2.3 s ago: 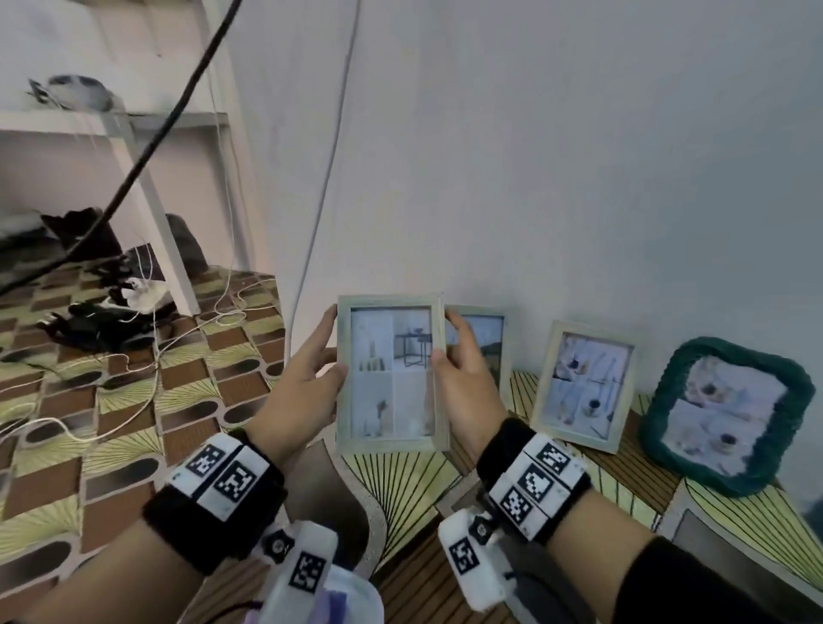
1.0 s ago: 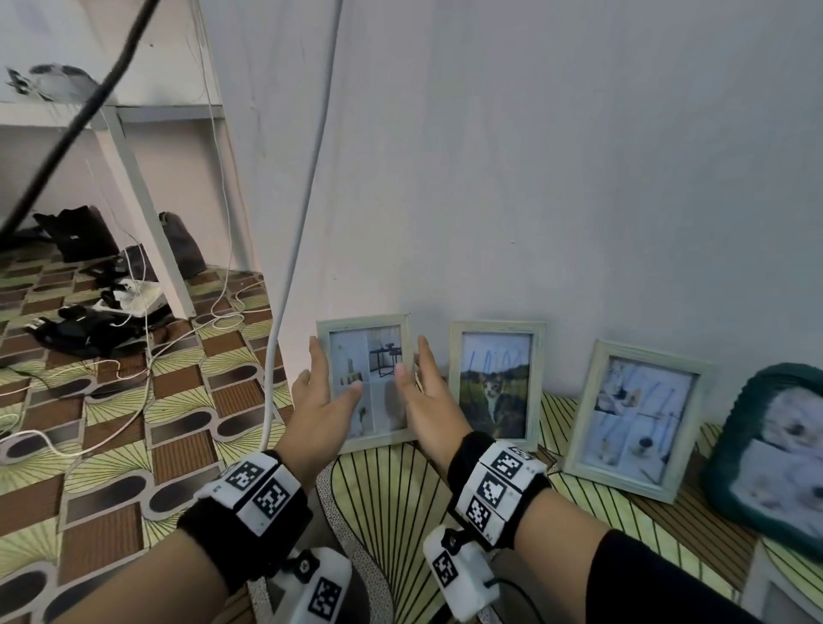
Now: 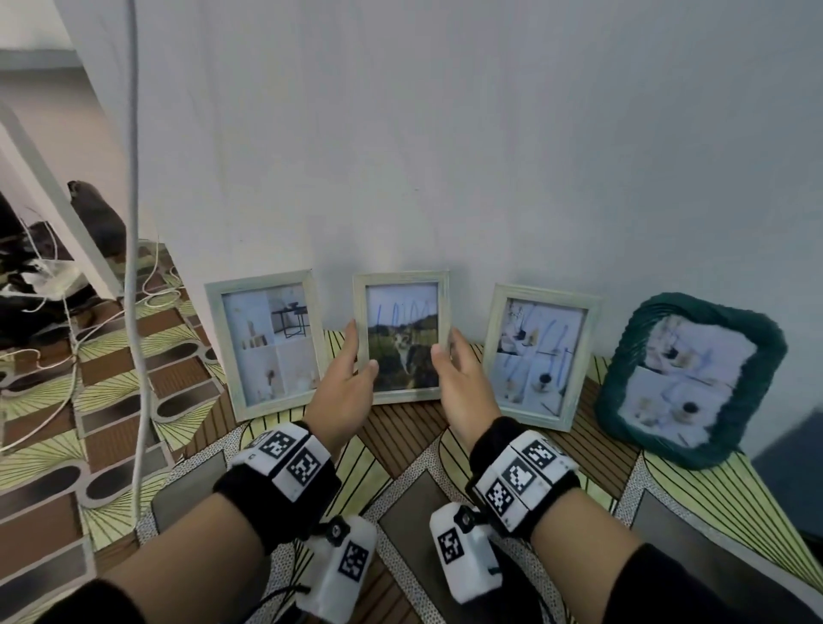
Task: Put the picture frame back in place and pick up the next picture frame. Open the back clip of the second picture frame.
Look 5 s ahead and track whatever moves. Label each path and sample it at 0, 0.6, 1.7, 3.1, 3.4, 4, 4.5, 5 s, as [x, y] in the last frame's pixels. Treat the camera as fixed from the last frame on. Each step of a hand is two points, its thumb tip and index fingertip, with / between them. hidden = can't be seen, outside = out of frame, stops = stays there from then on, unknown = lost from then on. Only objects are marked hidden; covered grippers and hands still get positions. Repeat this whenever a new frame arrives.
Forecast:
pale wooden frame with metal clips: [403, 337] [459, 350] outside outside outside outside outside outside
cat photo with white back: [403, 337] [466, 355] outside hidden hidden hidden hidden hidden
left hand: [373, 354]/[349, 318] [383, 388]/[364, 290] outside outside outside outside outside outside
right hand: [435, 341]/[453, 322] [539, 368]/[534, 312] outside outside outside outside outside outside

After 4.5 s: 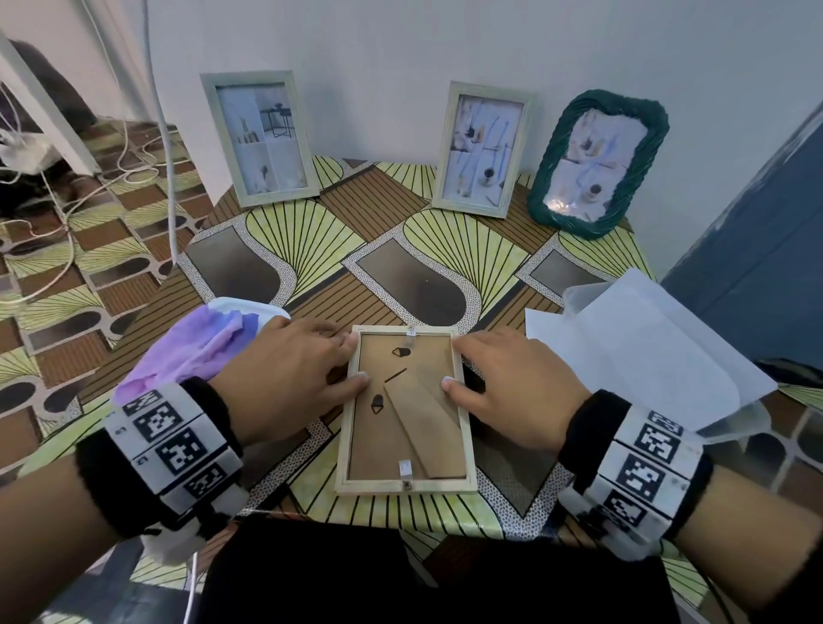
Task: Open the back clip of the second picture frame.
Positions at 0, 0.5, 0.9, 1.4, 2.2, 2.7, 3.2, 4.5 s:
left hand: [373, 372]/[359, 341] [366, 355]/[341, 355] [351, 381]/[344, 378] [329, 573]/[362, 476] [351, 394]/[339, 331] [352, 379]/[348, 334] [343, 362]/[339, 352] [345, 369]/[380, 333]
right hand: [444, 379]/[457, 360] [449, 359]/[464, 363] [446, 332]/[443, 309] [419, 348]/[389, 312] [479, 401]/[466, 381] [470, 382]/[488, 393] [471, 377]/[490, 390] [469, 478]/[482, 462]

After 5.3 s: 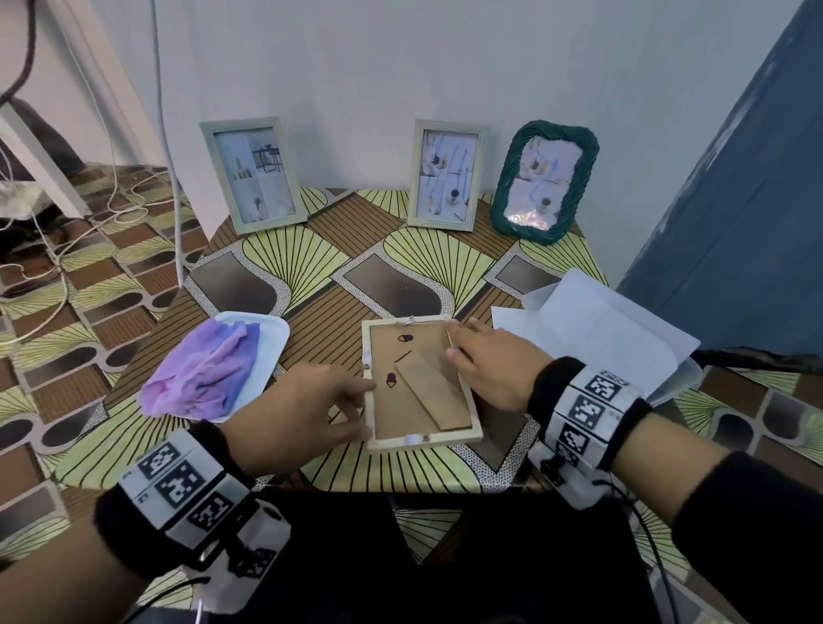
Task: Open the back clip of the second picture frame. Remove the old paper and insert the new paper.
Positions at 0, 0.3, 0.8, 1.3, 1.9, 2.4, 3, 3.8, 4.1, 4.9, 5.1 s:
pale wooden frame with metal clips: [419, 382] [431, 387] [433, 388] [436, 389] [435, 391] [435, 396] [430, 390] stops
brown backing board with stand: [419, 382] [432, 387] [437, 390] [438, 390] [437, 392] [422, 376] [312, 402] [336, 407] [335, 356] stops
cat photo with white back: hidden hidden hidden hidden hidden [438, 412] [438, 412] [438, 412] [438, 412] [455, 358] [452, 357]
left hand: [376, 433]/[381, 392] [407, 413]/[415, 376] [425, 393]/[467, 367] [434, 387]/[461, 366] [435, 374]/[466, 347] [422, 341]/[456, 321] [293, 394]/[357, 357] [354, 369]/[375, 351] [443, 417]/[427, 336] [420, 432]/[413, 332] [414, 430]/[404, 329]
right hand: [453, 349]/[451, 331] [472, 375]/[459, 342] [485, 428]/[473, 369] [472, 442]/[468, 353] [470, 446]/[465, 356] [471, 445]/[463, 354] [468, 444]/[459, 358] [465, 414]/[460, 372] [465, 394]/[462, 345] [447, 423]/[449, 338] [440, 429]/[450, 334]

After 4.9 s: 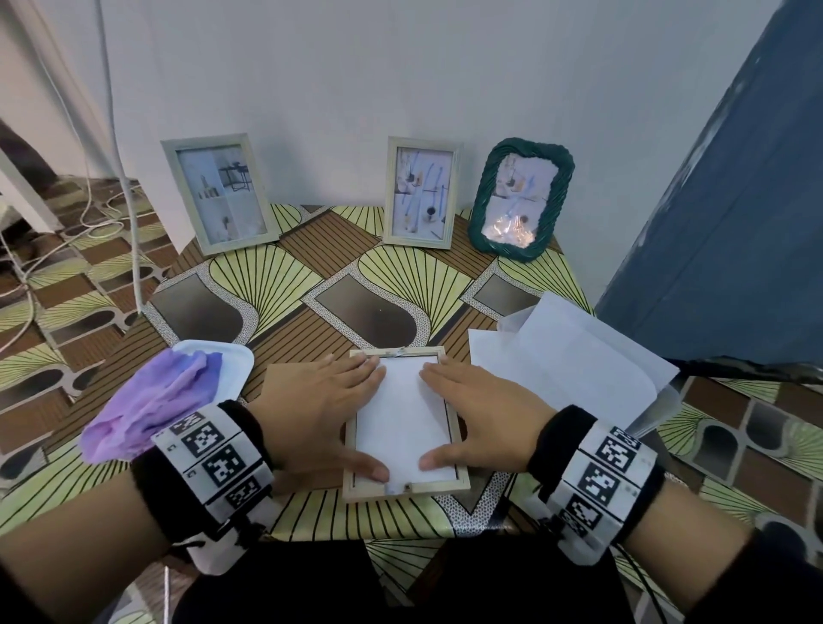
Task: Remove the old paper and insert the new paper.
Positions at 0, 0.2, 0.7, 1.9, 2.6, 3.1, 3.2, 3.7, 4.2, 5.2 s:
cat photo with white back: [403, 421] [398, 421] [396, 428] [415, 431] [416, 438] [404, 424] [395, 416] [367, 434] [349, 376] [520, 368]
left hand: [389, 472]/[385, 359] [382, 471]/[375, 357] [387, 469]/[378, 353] [424, 481]/[435, 370] [429, 473]/[438, 391] [421, 454]/[422, 355] [410, 452]/[414, 350] [375, 398]/[396, 363] [368, 358]/[374, 308] [474, 350]/[483, 309]
right hand: [418, 461]/[423, 365] [411, 469]/[424, 362] [407, 471]/[420, 364] [444, 515]/[446, 374] [441, 510]/[445, 375] [440, 510]/[445, 374] [440, 509]/[447, 373] [445, 439]/[443, 385] [536, 392]/[534, 337] [581, 350]/[566, 339]

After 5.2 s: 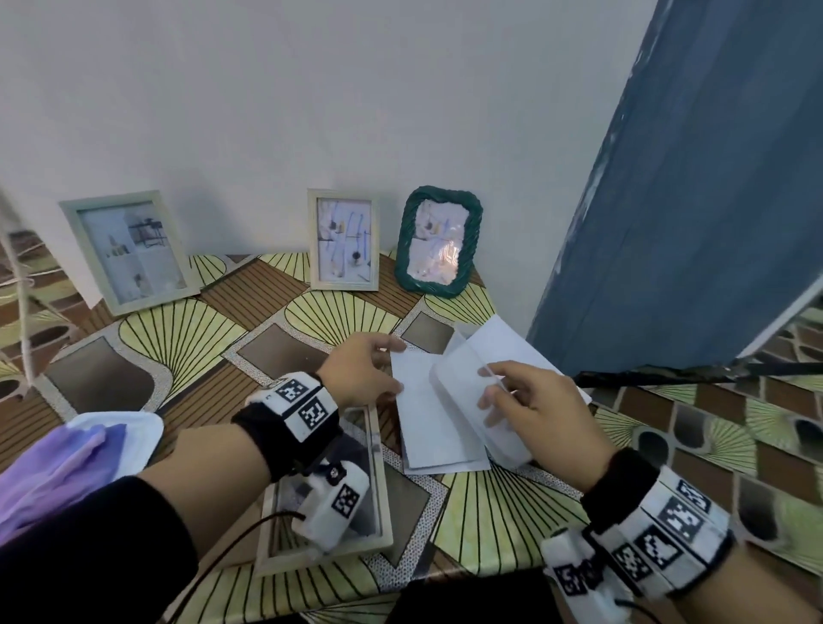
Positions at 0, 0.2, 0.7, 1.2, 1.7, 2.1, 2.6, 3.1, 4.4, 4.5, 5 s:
cat photo with white back: [432, 409] [431, 416] [433, 421] [412, 400] stops
white paper sheet: [514, 360] [514, 360] [514, 360] [514, 360] [509, 383] [512, 366] [534, 315] [463, 318] [349, 462] [339, 464] [330, 471]
translucent plastic paper holder: [486, 396] [487, 395] [488, 396] [475, 398] [491, 411] [496, 413] [493, 409] stops
left hand: [396, 392]/[405, 350] [399, 400]/[406, 353] [410, 396]/[409, 356] [405, 357]/[408, 330] [436, 378]/[438, 348] [435, 376]/[438, 353] [429, 372]/[425, 339] [315, 339]/[316, 307] [272, 519]/[279, 436] stops
right hand: [490, 385]/[476, 374] [485, 385]/[471, 382] [457, 410]/[450, 406] [462, 392]/[457, 379] [532, 382]/[536, 379] [553, 360]/[555, 365] [586, 308]/[590, 317] [518, 316]/[526, 296] [354, 487]/[358, 438] [346, 493]/[358, 452] [333, 503]/[369, 482]

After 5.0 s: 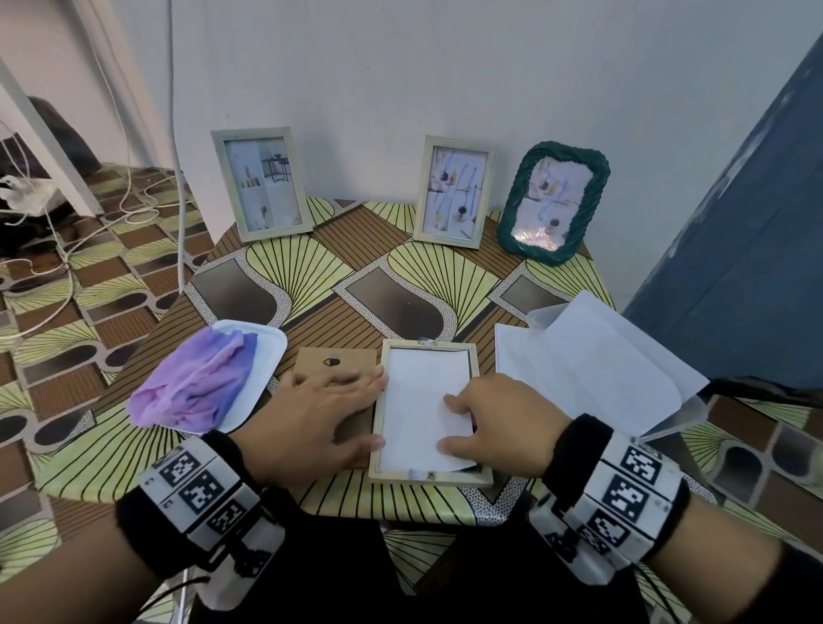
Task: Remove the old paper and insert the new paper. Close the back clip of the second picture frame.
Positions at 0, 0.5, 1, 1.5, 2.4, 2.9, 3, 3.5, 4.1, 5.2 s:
brown backing board with stand: [334, 399] [334, 399] [332, 419] [307, 426] [395, 398] [407, 406] [408, 405] [405, 404] [418, 403] [428, 409]
white paper sheet: [427, 409] [427, 411] [451, 411] [451, 411] [451, 411] [451, 411] [451, 411] [451, 411] [451, 411] hidden
left hand: [384, 434]/[393, 364] [384, 437]/[394, 369] [333, 495]/[359, 381] [315, 482]/[345, 405] [406, 448]/[441, 405] [425, 457]/[448, 403] [427, 455]/[451, 399] [377, 379]/[383, 354] [388, 398]/[384, 343] [392, 416]/[391, 379]
right hand: [440, 434]/[471, 424] [434, 440]/[446, 406] [433, 448]/[438, 398] [435, 449]/[439, 395] [445, 437]/[446, 380] [476, 417]/[460, 378] [478, 418]/[460, 378] [478, 423]/[461, 386] [473, 421]/[456, 379] [457, 419]/[486, 420]

